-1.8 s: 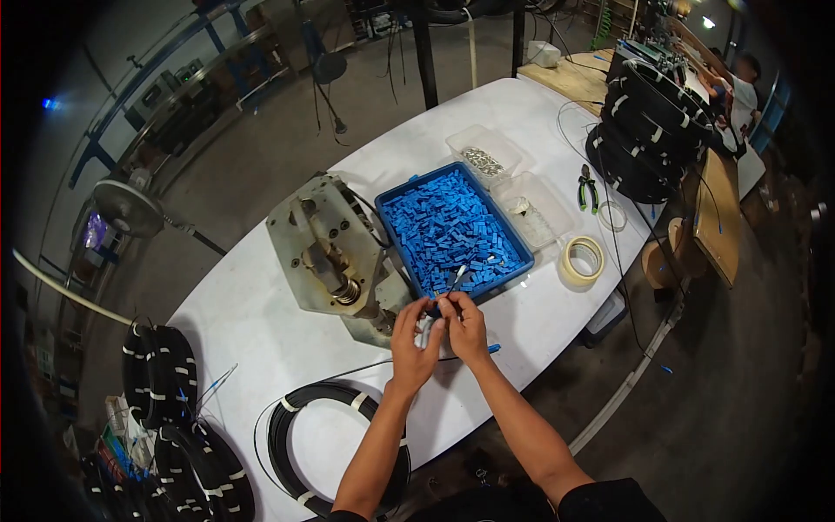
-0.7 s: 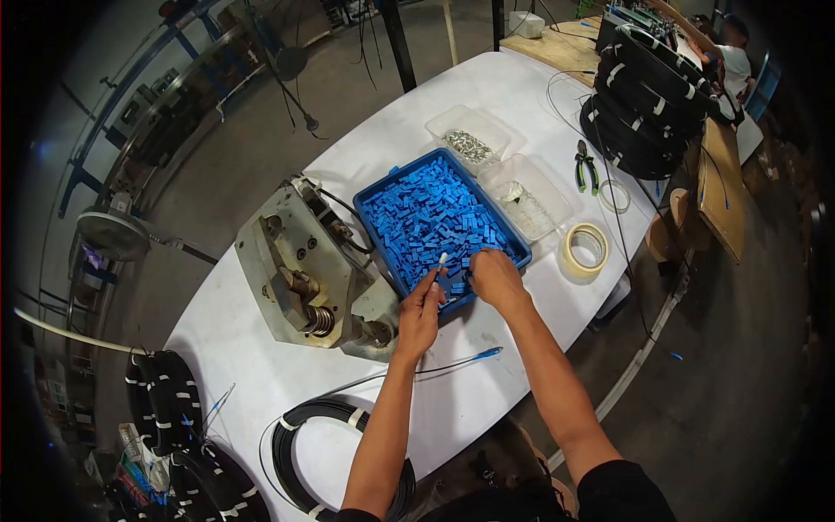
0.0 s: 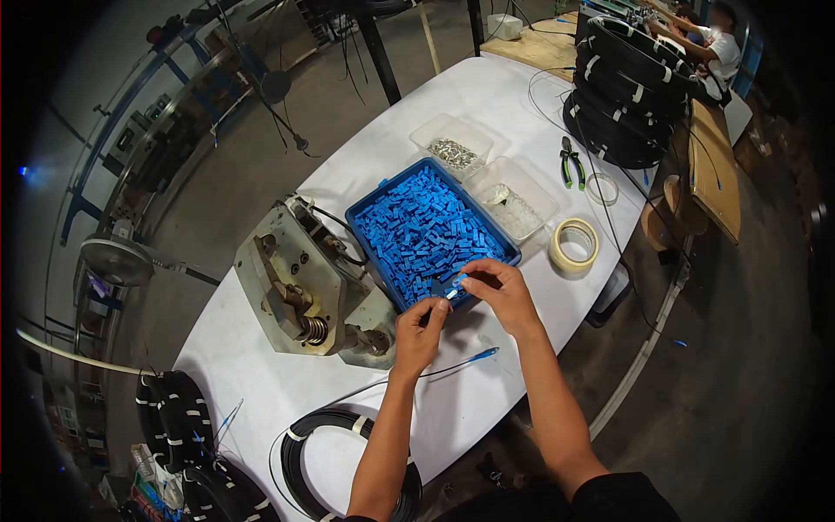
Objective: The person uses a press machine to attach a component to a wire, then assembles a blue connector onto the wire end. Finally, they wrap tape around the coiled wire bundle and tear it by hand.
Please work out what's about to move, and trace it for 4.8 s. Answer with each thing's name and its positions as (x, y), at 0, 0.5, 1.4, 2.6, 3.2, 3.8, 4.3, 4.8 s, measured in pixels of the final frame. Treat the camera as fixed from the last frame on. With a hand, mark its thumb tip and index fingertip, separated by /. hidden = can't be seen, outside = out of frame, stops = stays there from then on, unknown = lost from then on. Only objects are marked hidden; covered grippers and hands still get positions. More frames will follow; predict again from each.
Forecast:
blue connector housing: (461, 279) (452, 282) (449, 295) (446, 295) (433, 308) (409, 324) (404, 325) (422, 341)
left hand: (441, 301)/(447, 308) (435, 304)/(438, 294) (430, 312)/(430, 302) (428, 313)/(430, 307) (414, 316)/(418, 311) (403, 320)/(402, 309) (403, 328)/(399, 314) (414, 340)/(418, 332)
right hand: (464, 283)/(461, 273) (458, 285)/(451, 270) (456, 296)/(448, 281) (459, 292)/(451, 283) (444, 312)/(439, 284) (412, 333)/(405, 301) (409, 329)/(409, 316) (428, 346)/(426, 332)

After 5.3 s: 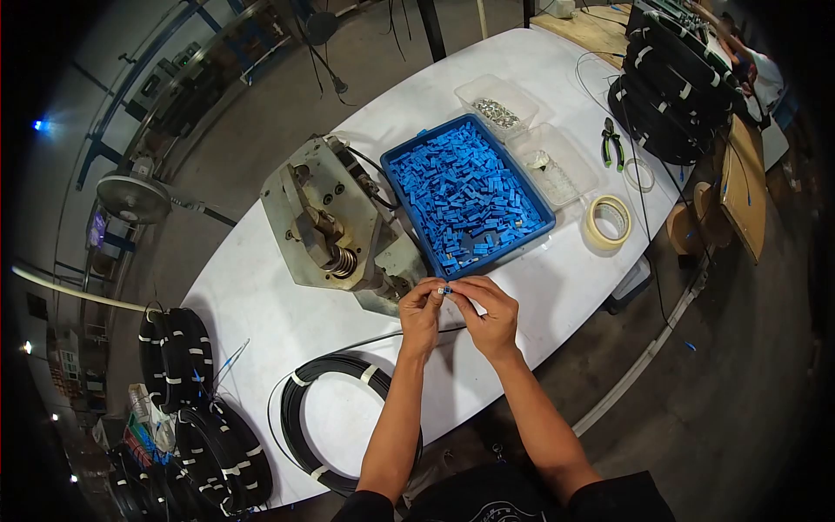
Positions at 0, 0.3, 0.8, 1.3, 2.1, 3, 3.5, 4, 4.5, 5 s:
blue connector housing: (447, 290) (449, 291) (458, 287) (457, 282) (455, 284) (461, 284) (462, 288) (466, 293) (463, 291) (480, 286)
left hand: (440, 292)/(443, 286) (443, 291)/(445, 286) (443, 291)/(447, 288) (448, 294)/(449, 287) (451, 297)/(453, 291) (455, 298)/(455, 296) (454, 299)/(454, 297) (459, 302)/(462, 295) (455, 296)/(457, 292) (468, 296)/(468, 289)
right hand: (453, 296)/(454, 283) (455, 296)/(456, 283) (459, 294)/(463, 279) (460, 290)/(462, 275) (461, 288)/(461, 280) (456, 289)/(455, 282) (457, 290)/(456, 287) (471, 293)/(467, 278) (468, 290)/(463, 282) (480, 288)/(476, 280)

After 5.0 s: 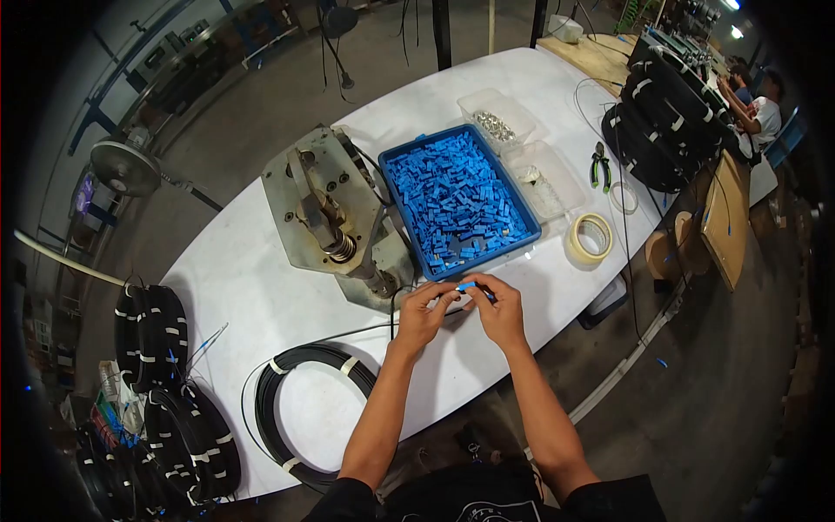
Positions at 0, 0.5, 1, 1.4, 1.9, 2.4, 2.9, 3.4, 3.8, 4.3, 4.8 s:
blue connector housing: (467, 286) (486, 268) (479, 272) stops
left hand: (454, 295)/(455, 288) (432, 287)/(431, 270) (453, 282)/(455, 273) (465, 282)/(464, 274) (464, 282)/(463, 276) (460, 281)/(461, 272) stops
right hand: (467, 288)/(464, 280) (488, 268)/(482, 263) stops

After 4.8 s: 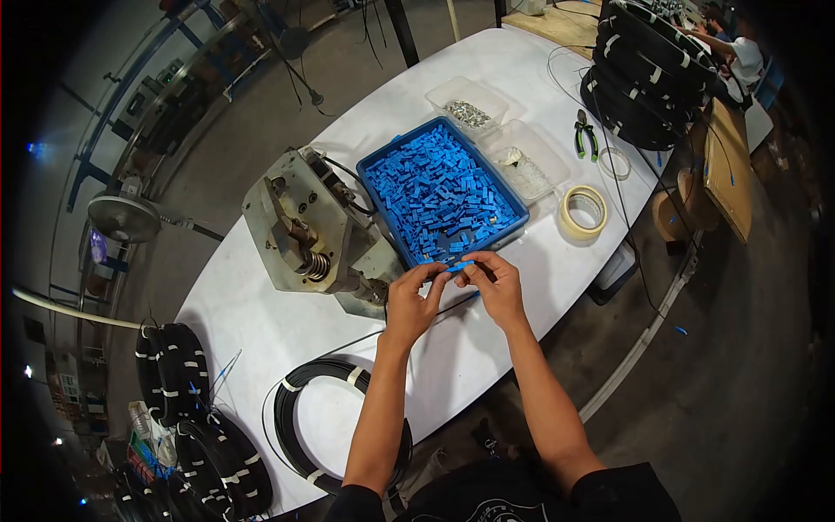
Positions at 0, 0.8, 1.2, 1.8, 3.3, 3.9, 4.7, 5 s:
left hand: (447, 277)/(442, 269) (448, 276)/(444, 270) (448, 277)/(445, 269) (456, 286)/(453, 281) stops
right hand: (466, 265)/(462, 259) (467, 266)/(462, 262) (465, 267)/(460, 263) (471, 274)/(466, 272) (466, 278)/(461, 279) stops

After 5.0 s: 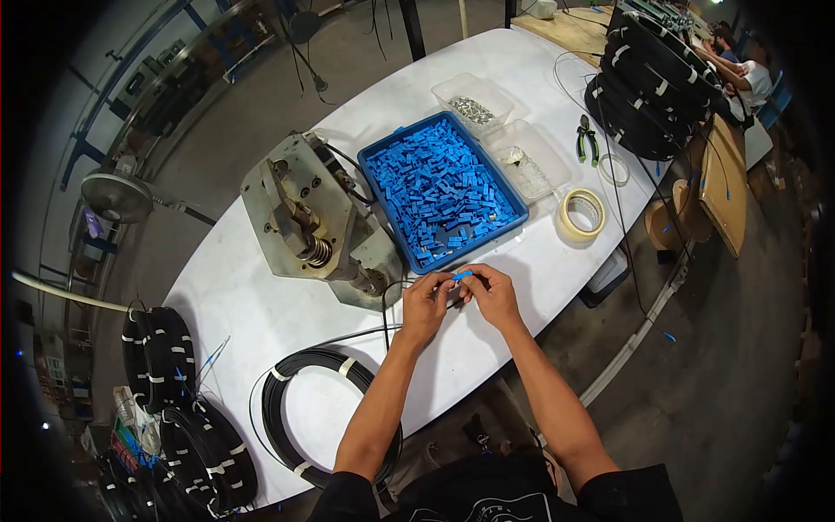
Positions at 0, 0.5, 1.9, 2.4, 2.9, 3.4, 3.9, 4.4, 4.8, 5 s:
coiled black cable: (331, 422) (334, 423) (349, 409) (363, 386) stops
blue connector housing: (463, 275) (468, 270) (513, 225) (527, 197) (501, 192) stops
left hand: (450, 282)/(450, 278) (457, 281)/(457, 276) (514, 232)/(516, 231) (529, 203)/(527, 201) (502, 198)/(505, 192) (504, 199)/(502, 186) (499, 192)/(507, 194) (502, 194)/(507, 193) stops
right hand: (464, 277)/(458, 273) (469, 271)/(462, 266) (520, 218)/(514, 214) (538, 189)/(533, 186) (524, 186)/(523, 180) (527, 189)/(524, 185) (527, 192)/(524, 188) (526, 174)/(525, 177) (521, 183)/(515, 175) (520, 183)/(513, 166)

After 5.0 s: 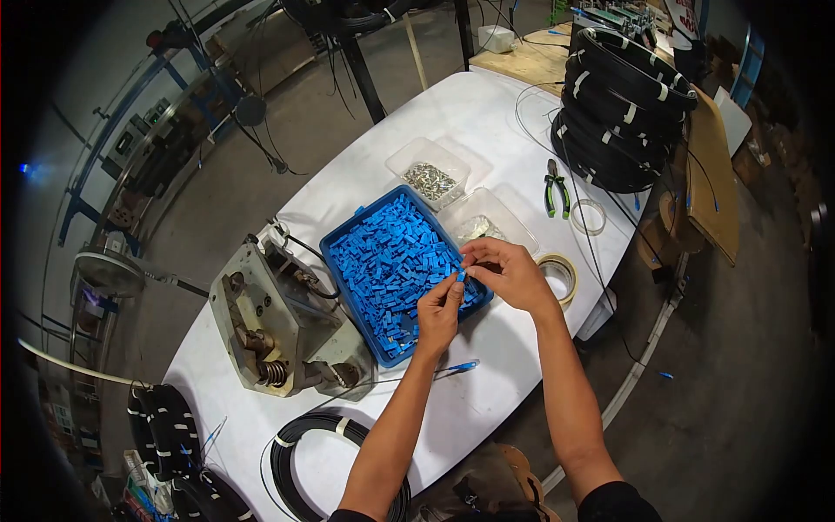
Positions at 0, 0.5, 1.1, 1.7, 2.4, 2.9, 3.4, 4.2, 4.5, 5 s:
coiled black cable: (339, 472) (339, 473) (339, 475) (338, 476) (337, 474) (332, 478) (332, 480) (328, 485) (330, 486) (328, 519)
blue connector housing: (461, 275) (461, 276) (459, 274) (458, 277) (459, 275) (455, 278) (472, 301) (411, 362) (404, 395) (385, 441)
left hand: (461, 284)/(463, 273) (463, 285)/(464, 274) (458, 283)/(461, 272) (459, 288)/(468, 283) (459, 287)/(467, 279) (457, 287)/(462, 278) (460, 324)/(461, 309) (340, 415)/(327, 405) (342, 444)/(317, 413) (325, 475)/(308, 456)
right hand: (471, 272)/(463, 254) (470, 271)/(464, 261) (472, 281)/(466, 261) (459, 283)/(466, 265) (458, 274)/(464, 275) (455, 277)/(459, 274) (466, 301)/(465, 300) (415, 372)/(409, 358) (409, 402)/(401, 390) (383, 440)/(372, 434)

